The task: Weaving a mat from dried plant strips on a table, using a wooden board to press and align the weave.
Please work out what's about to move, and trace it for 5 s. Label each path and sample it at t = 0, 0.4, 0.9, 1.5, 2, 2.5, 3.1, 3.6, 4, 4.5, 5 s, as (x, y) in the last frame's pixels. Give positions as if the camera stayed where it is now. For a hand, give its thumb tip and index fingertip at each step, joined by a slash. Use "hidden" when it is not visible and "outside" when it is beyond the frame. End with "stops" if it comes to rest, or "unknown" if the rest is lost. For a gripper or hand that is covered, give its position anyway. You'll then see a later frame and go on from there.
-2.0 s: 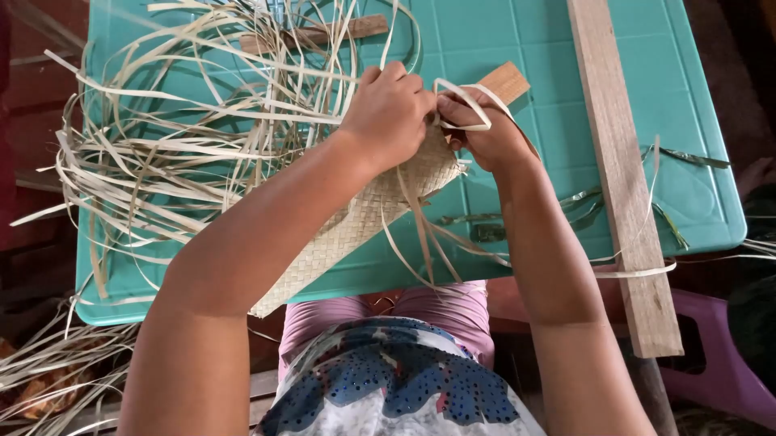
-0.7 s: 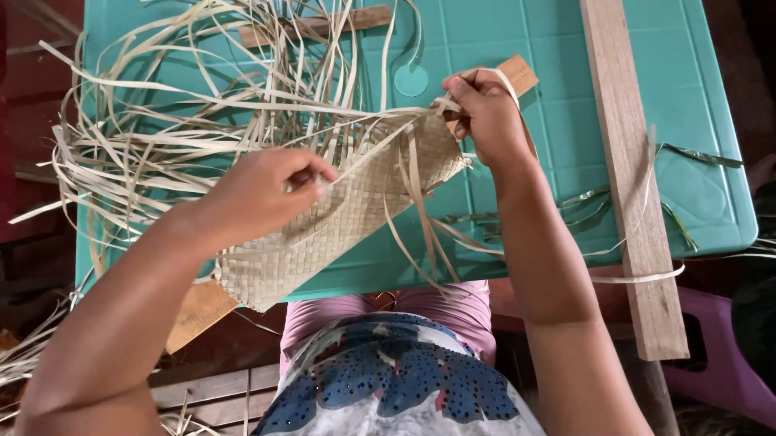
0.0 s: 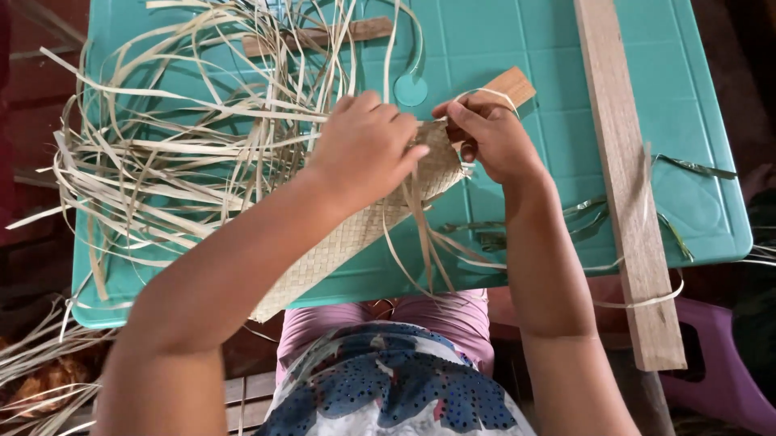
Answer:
woven mat with loose strips: (358, 224) (365, 218) (355, 220) (361, 220) (359, 223) (351, 216) (350, 213) (347, 209) (347, 208) (349, 209) (290, 247)
left hand: (418, 147)/(402, 140) (408, 138)/(397, 142) (399, 142)/(387, 151) (415, 134)/(418, 124) (408, 138)/(426, 129) (418, 120)/(412, 133) (423, 128)/(417, 132) (411, 117)/(411, 128) (415, 125)/(405, 134) (401, 116)/(398, 114) (241, 361)/(237, 350)
right hand: (451, 107)/(439, 116) (446, 105)/(439, 108) (446, 103)/(439, 107) (443, 124)/(435, 122) (440, 114)/(436, 114) (440, 125)/(438, 130) (441, 128)/(438, 135) (446, 122)/(439, 134) (446, 120)/(433, 131) (435, 128)/(434, 132) (446, 188)/(455, 183)

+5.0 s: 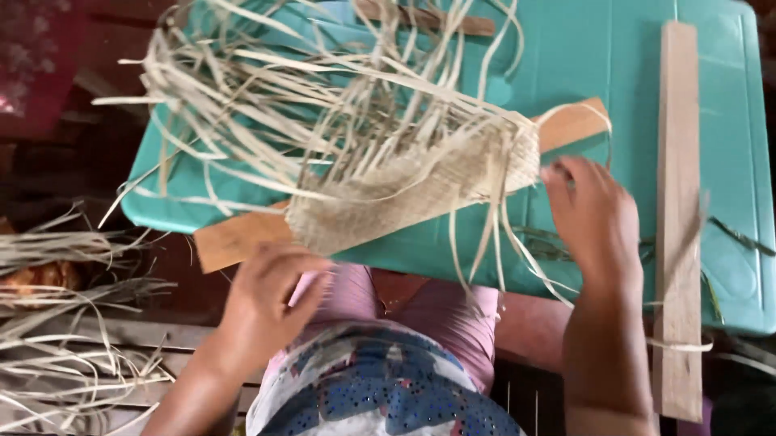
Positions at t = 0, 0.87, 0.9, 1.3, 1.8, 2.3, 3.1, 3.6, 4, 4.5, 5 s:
woven mat with loose strips: (406, 182) (402, 194) (403, 189) (393, 172) (405, 154) (411, 154) (402, 151) (393, 147) (385, 118) (393, 126) (389, 126)
flat orange-brown wooden board: (242, 237) (242, 237) (242, 237) (227, 237) (403, 167) (295, 201) (412, 144) stops
left hand: (327, 277)/(328, 265) (326, 264)/(292, 257) (326, 264)/(293, 254) (318, 250)/(282, 259) (270, 242)/(276, 212) (270, 236)/(287, 210) (395, 231)/(383, 172) (360, 201)/(384, 171) (321, 147)/(326, 123) (290, 107)/(296, 115) (306, 121)/(296, 114)
right hand: (549, 175)/(554, 175) (531, 67)/(569, 75) (533, 36)/(570, 49) (499, 23)/(527, 41) (513, 167)/(521, 147) (517, 139)/(529, 132) (449, 160)/(438, 142) (495, 137)/(498, 99) (491, 101)/(478, 77) (343, 222)/(309, 163) (328, 109)/(320, 101)

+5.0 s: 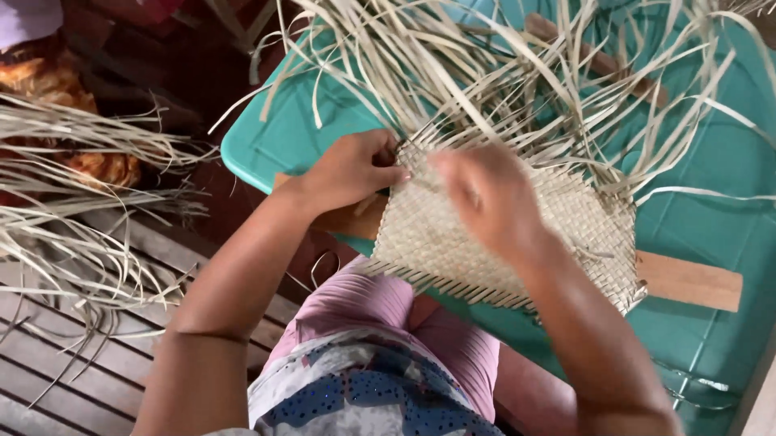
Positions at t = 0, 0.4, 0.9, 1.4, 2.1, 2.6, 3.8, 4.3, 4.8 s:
woven mat with loose strips: (503, 230) (497, 228) (498, 229) (508, 227) (507, 228) (506, 229) (508, 221) (517, 225) (518, 223)
left hand: (406, 174)/(396, 158) (405, 162)/(388, 167) (404, 166)/(390, 171) (405, 147)/(367, 166) (402, 155)/(378, 175) (406, 156)/(370, 175) (390, 202)/(385, 213) (384, 210)/(375, 220) (393, 220)/(372, 217)
right hand: (439, 178)/(434, 164) (423, 136)/(424, 130) (424, 137)/(424, 139) (415, 140)/(421, 140) (419, 158)/(422, 149) (413, 153)/(418, 144) (425, 220)/(430, 220) (411, 234)/(430, 222) (479, 235)/(471, 219)

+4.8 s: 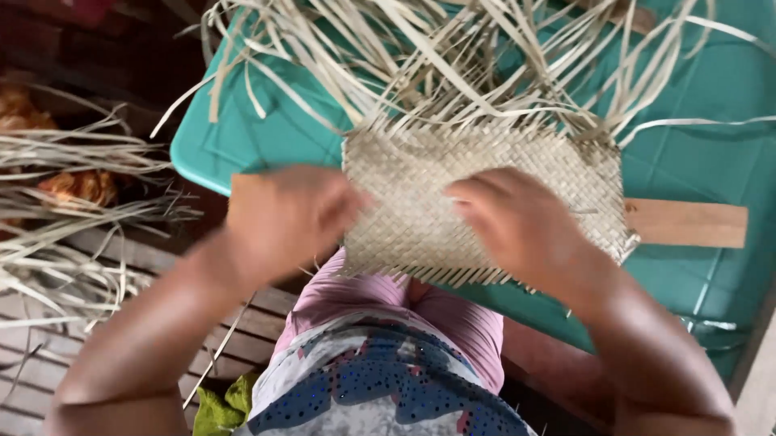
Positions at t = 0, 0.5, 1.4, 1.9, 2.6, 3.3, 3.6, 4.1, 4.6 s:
woven mat with loose strips: (479, 200) (480, 192) (522, 224) (495, 211) (516, 181) (516, 181) (516, 181) (483, 203) (482, 193)
flat orange-brown wooden board: (685, 224) (685, 224) (460, 234) (458, 321) (449, 185) (445, 192) (462, 239) (435, 326) (432, 332)
left hand: (360, 208)/(339, 208) (394, 249)/(406, 191) (424, 222)/(469, 185) (418, 279)/(459, 224) (400, 212)/(426, 176) (395, 224)/(426, 190) (398, 304)/(435, 225) (416, 293)/(453, 219) (428, 285)/(457, 211)
right hand: (455, 210)/(444, 193) (469, 260)/(464, 199) (597, 261)/(617, 226) (627, 344)/(645, 281) (580, 228)/(598, 168) (584, 235)/(595, 176) (628, 295)/(640, 222) (604, 358)/(616, 284) (581, 376)/(597, 309)

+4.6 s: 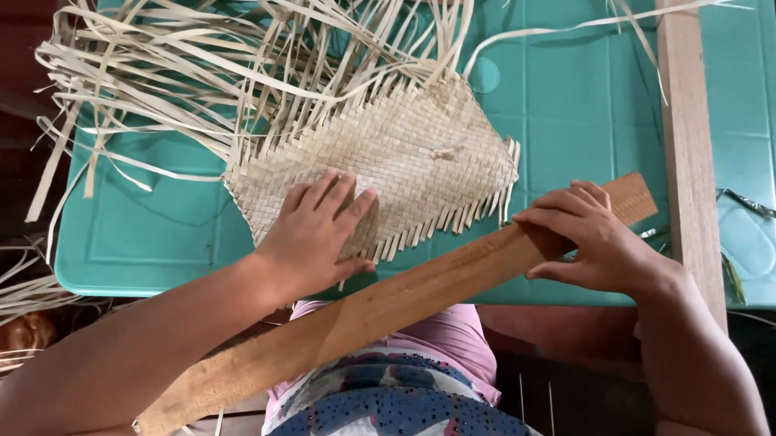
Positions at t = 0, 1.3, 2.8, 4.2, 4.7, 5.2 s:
woven mat with loose strips: (373, 170) (375, 154) (373, 159) (357, 170) (351, 167) (349, 168)
flat orange-brown wooden board: (394, 303) (382, 272) (249, 125) (337, 221) (334, 218) (338, 214)
left hand: (376, 265)/(370, 191) (382, 227)/(379, 163) (262, 228)/(297, 205) (352, 257)/(339, 215) (362, 255)/(349, 241) (353, 237)/(338, 231)
right hand: (527, 278)/(516, 218) (499, 269)/(508, 214) (523, 183)/(533, 123) (482, 216)/(506, 219) (491, 216)/(495, 200) (437, 230)/(428, 173)

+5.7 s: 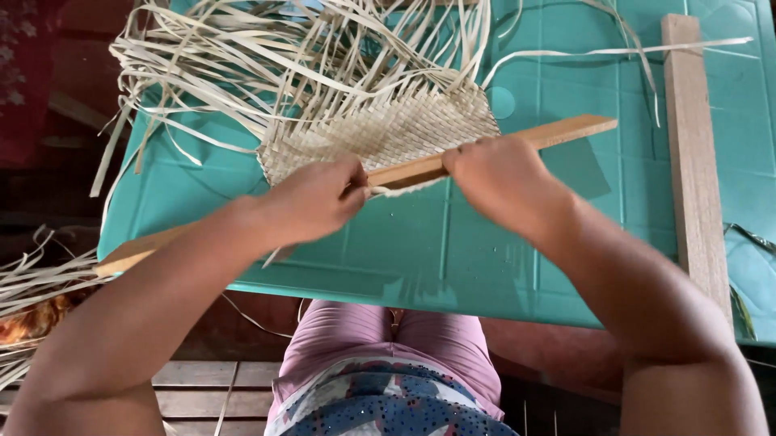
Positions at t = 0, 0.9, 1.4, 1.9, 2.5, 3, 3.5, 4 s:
woven mat with loose strips: (382, 139) (389, 142) (400, 147) (408, 177) (403, 179) (412, 179) (411, 212) (409, 223)
flat orange-brown wooden board: (370, 182) (347, 161) (353, 170) (361, 200) stops
left hand: (365, 195)/(355, 193) (403, 148)/(392, 115) (403, 145)/(393, 129) (402, 171)/(392, 163) (396, 203)/(391, 173) (398, 212)/(397, 172) (379, 228)/(384, 187) (376, 225)/(382, 181)
right hand: (470, 171)/(467, 175) (453, 132)/(450, 116) (436, 187)/(423, 131) (446, 210)/(434, 152) (447, 212)/(428, 155) (446, 213)/(443, 161) (485, 245)/(471, 246) (516, 238)/(516, 233)

